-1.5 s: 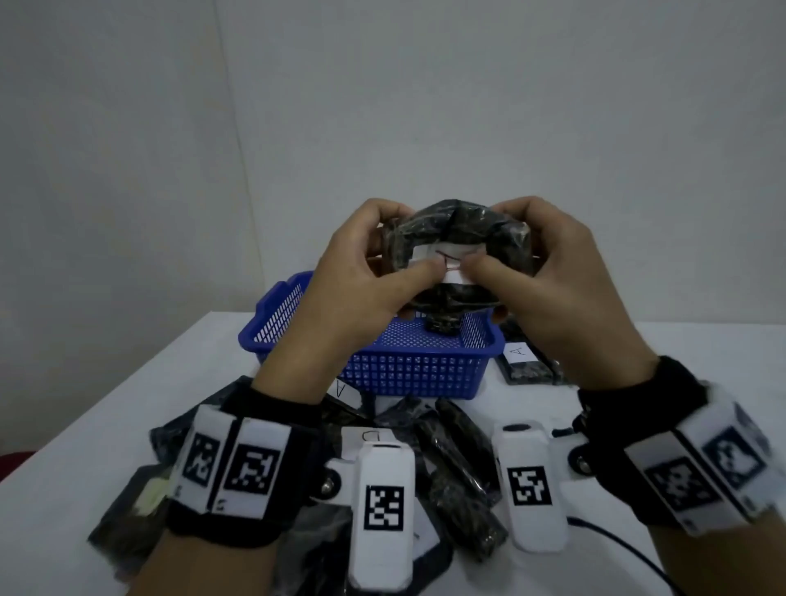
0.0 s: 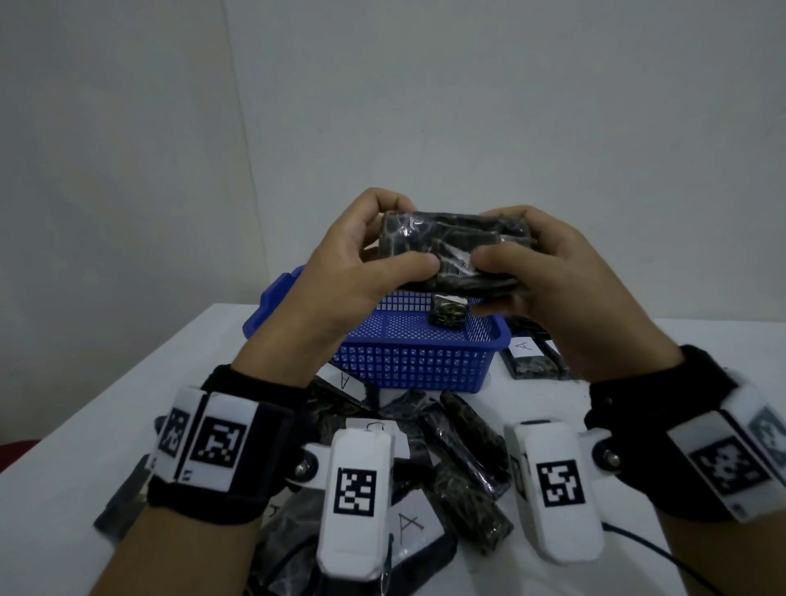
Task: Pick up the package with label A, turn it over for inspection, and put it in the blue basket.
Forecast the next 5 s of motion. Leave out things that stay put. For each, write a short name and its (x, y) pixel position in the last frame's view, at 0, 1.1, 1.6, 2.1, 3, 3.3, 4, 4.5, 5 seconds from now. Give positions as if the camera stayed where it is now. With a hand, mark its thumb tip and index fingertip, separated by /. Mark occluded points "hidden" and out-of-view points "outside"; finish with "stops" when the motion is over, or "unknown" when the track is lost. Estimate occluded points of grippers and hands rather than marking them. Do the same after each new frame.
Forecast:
crumpled black package with label A: (454, 252) (464, 240) (450, 249) (456, 238) (447, 253) (475, 237) (459, 236) (468, 218) (440, 250)
left hand: (440, 262)/(422, 226) (450, 236)/(435, 207) (429, 238)/(416, 211) (435, 230)/(430, 191) (417, 232)/(430, 229) (441, 263)/(435, 211) (448, 289)/(440, 214) (406, 241)/(430, 185) (423, 255)/(418, 208)
right hand: (472, 252)/(467, 232) (485, 251)/(488, 201) (471, 249)/(468, 223) (480, 249)/(480, 213) (430, 301)/(465, 191) (470, 227)/(487, 188) (516, 189)/(463, 206) (486, 209)/(499, 187) (472, 228)/(476, 170)

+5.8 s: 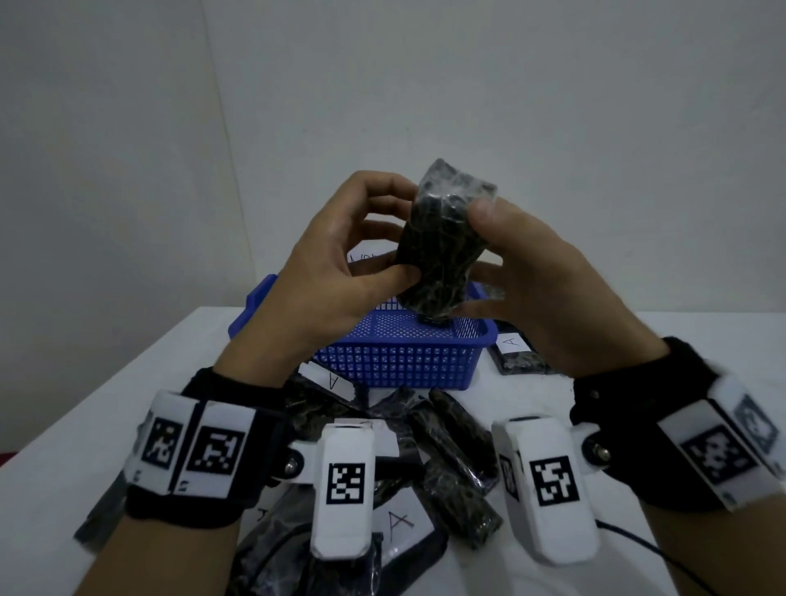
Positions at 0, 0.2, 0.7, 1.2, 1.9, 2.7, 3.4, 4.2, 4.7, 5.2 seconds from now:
crumpled black package with label A: (442, 240) (429, 250) (441, 251) (459, 247) (463, 235) (427, 262) (437, 314) (426, 318) (440, 318) (441, 316)
left hand: (422, 271)/(419, 202) (430, 266)/(422, 208) (418, 250)/(424, 212) (444, 256)/(436, 215) (426, 262)/(433, 202) (397, 268)/(400, 249) (392, 305)/(398, 318) (401, 310)/(394, 329) stops
right hand: (477, 207)/(430, 203) (460, 208)/(442, 244) (494, 188)/(458, 225) (454, 244)/(470, 232) (464, 232)/(453, 235) (446, 274)/(460, 229) (441, 314)/(445, 307) (438, 332)/(442, 317) (456, 324)/(444, 298) (442, 339)/(426, 314)

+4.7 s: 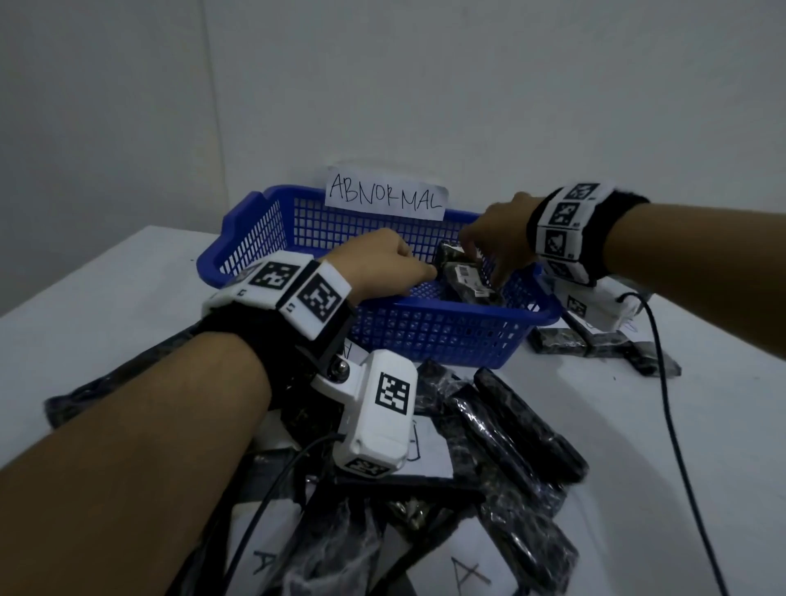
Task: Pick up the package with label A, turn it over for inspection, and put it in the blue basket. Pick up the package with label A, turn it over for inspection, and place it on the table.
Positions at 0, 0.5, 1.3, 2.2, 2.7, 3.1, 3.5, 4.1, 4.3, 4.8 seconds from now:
crumpled black package with label A: (467, 278) (474, 276) (543, 284) stops
flat black package with label A: (531, 423) (531, 423) (529, 415) (775, 91) (717, 98) (769, 93) (743, 174) outside (768, 111) (717, 134)
left hand: (437, 261)/(413, 280) (439, 265)/(416, 285) (469, 201)/(464, 217) (704, 66)/(656, 68) (705, 73)/(682, 75) (692, 80)/(630, 31) (649, 168)/(634, 91) (643, 77)/(642, 70) (651, 102)/(650, 89) (685, 145)/(603, 5)
right hand: (487, 287)/(473, 253) (474, 304)/(450, 271) (521, 449)/(509, 390) (745, 117)/(759, 25) (754, 85)/(650, 140) outside (712, 196)/(728, 105) outside/(688, 105) (760, 101)/(662, 122) (674, 186)/(680, 97)

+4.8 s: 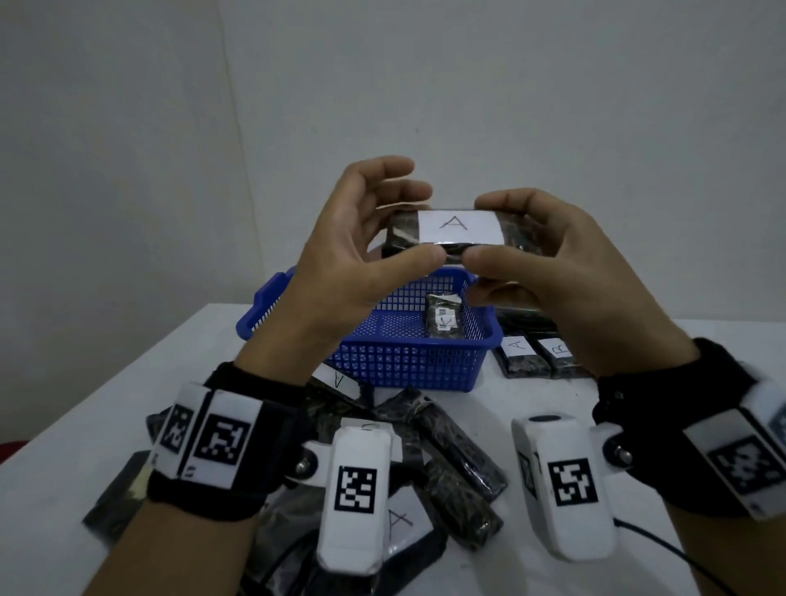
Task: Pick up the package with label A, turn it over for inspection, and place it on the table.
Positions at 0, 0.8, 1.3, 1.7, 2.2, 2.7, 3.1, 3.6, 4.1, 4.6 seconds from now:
flat black package with label A: (461, 235) (458, 242) (467, 236) (480, 252) (466, 236) (450, 244) (473, 250) (455, 236) (484, 257) (565, 327)
left hand: (440, 243)/(412, 175) (433, 242)/(442, 202) (452, 242)/(464, 233) (466, 301)/(465, 232) (449, 303)/(454, 218) (425, 210)/(445, 230) (463, 293)/(459, 228) (447, 237)/(453, 195) (467, 261)/(475, 222) (543, 311)/(530, 300)
right hand: (463, 258)/(473, 207) (459, 261)/(490, 203) (428, 321)/(472, 170) (472, 237)/(470, 208) (504, 213)/(444, 235) (446, 308)/(477, 181) (468, 233)/(473, 192) (452, 292)/(474, 200) (483, 302)/(501, 229) (561, 356)/(553, 308)

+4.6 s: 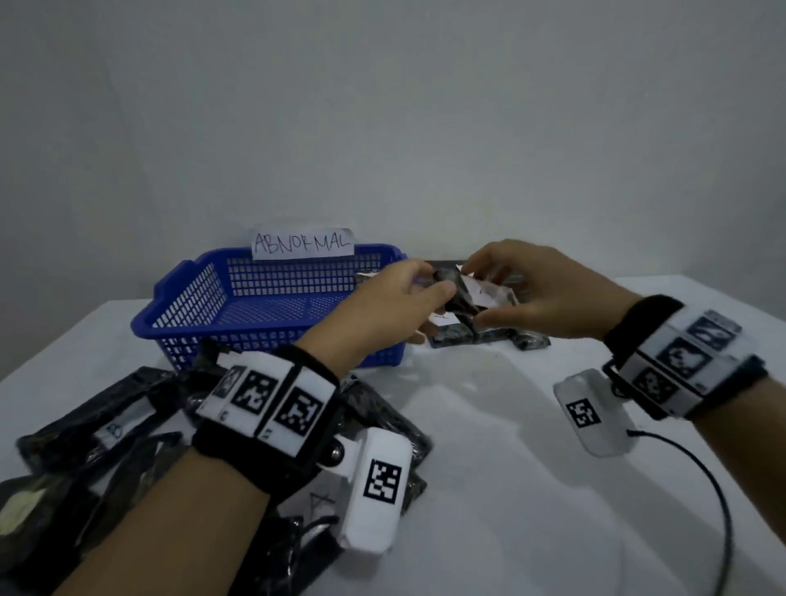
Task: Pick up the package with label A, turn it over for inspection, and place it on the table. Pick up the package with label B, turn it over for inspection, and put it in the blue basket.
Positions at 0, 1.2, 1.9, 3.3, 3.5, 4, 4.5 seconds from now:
flat black package with label A: (473, 294) (458, 349) stops
long black package with label B: (98, 420) hidden (94, 424) (376, 209) (349, 220) (372, 220) (358, 235)
left hand: (453, 280)/(443, 271) (301, 338)/(314, 348) (58, 422)/(52, 406) (334, 196)/(339, 204) (313, 215)/(310, 200) (322, 193)/(331, 197) (316, 230)/(311, 205)
right hand: (473, 321)/(465, 277) (297, 482)/(303, 428) (110, 457)/(122, 405) (369, 211)/(394, 182) (360, 205)/(369, 181) (368, 233)/(384, 174) (365, 242)/(370, 225)

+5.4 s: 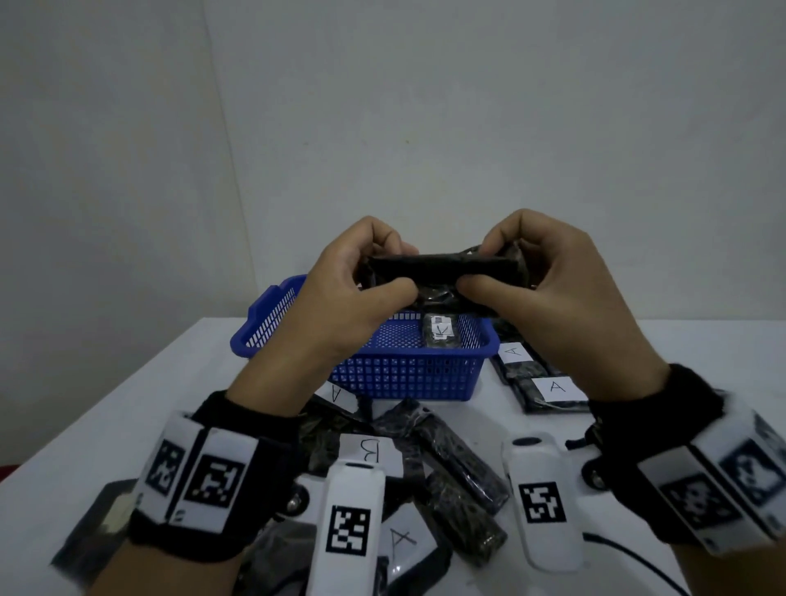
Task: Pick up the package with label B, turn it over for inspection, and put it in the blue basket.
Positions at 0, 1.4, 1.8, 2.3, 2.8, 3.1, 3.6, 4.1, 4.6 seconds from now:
long black package with label B: (442, 280) (489, 243) (460, 246) (467, 259) (466, 258) (445, 268) (474, 285) (449, 267) (440, 276)
left hand: (416, 284)/(405, 263) (428, 239)/(449, 218) (455, 278)/(439, 251) (438, 289)/(429, 241) (419, 281)/(432, 266) (414, 231)/(443, 269) (446, 286)/(454, 288) (439, 271)/(430, 259) (410, 286)/(401, 265)
right hand: (456, 277)/(481, 261) (457, 277)/(498, 189) (454, 297)/(500, 159) (463, 259)/(476, 213) (462, 255)/(444, 251) (434, 310)/(449, 235) (475, 281)/(481, 225) (448, 300)/(458, 213) (459, 306)/(452, 240)

